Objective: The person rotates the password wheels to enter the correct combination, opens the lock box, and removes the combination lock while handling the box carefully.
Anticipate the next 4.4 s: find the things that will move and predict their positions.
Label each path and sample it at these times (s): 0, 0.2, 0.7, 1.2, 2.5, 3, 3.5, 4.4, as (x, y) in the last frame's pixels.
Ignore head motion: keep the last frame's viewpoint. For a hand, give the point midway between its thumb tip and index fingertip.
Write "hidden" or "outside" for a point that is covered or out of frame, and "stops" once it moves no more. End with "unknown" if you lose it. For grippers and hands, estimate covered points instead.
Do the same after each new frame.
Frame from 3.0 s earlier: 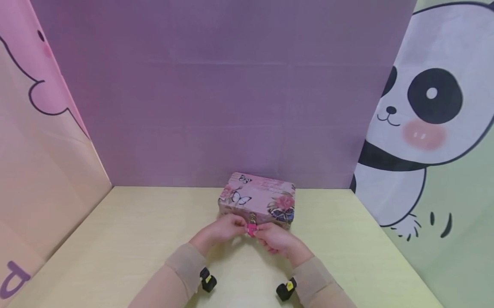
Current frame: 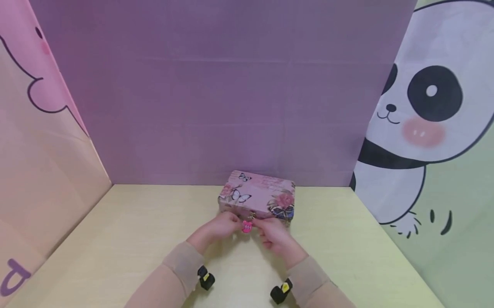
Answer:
small pink combination padlock: (247, 226) (247, 226) (248, 226) (248, 225) (248, 225) (250, 225) (254, 225) (262, 244)
left hand: (245, 229) (244, 230) (244, 230) (244, 229) (245, 227) (247, 227) (252, 227) (258, 246)
right hand: (253, 223) (254, 222) (254, 223) (255, 222) (257, 224) (258, 225) (263, 222) (270, 239)

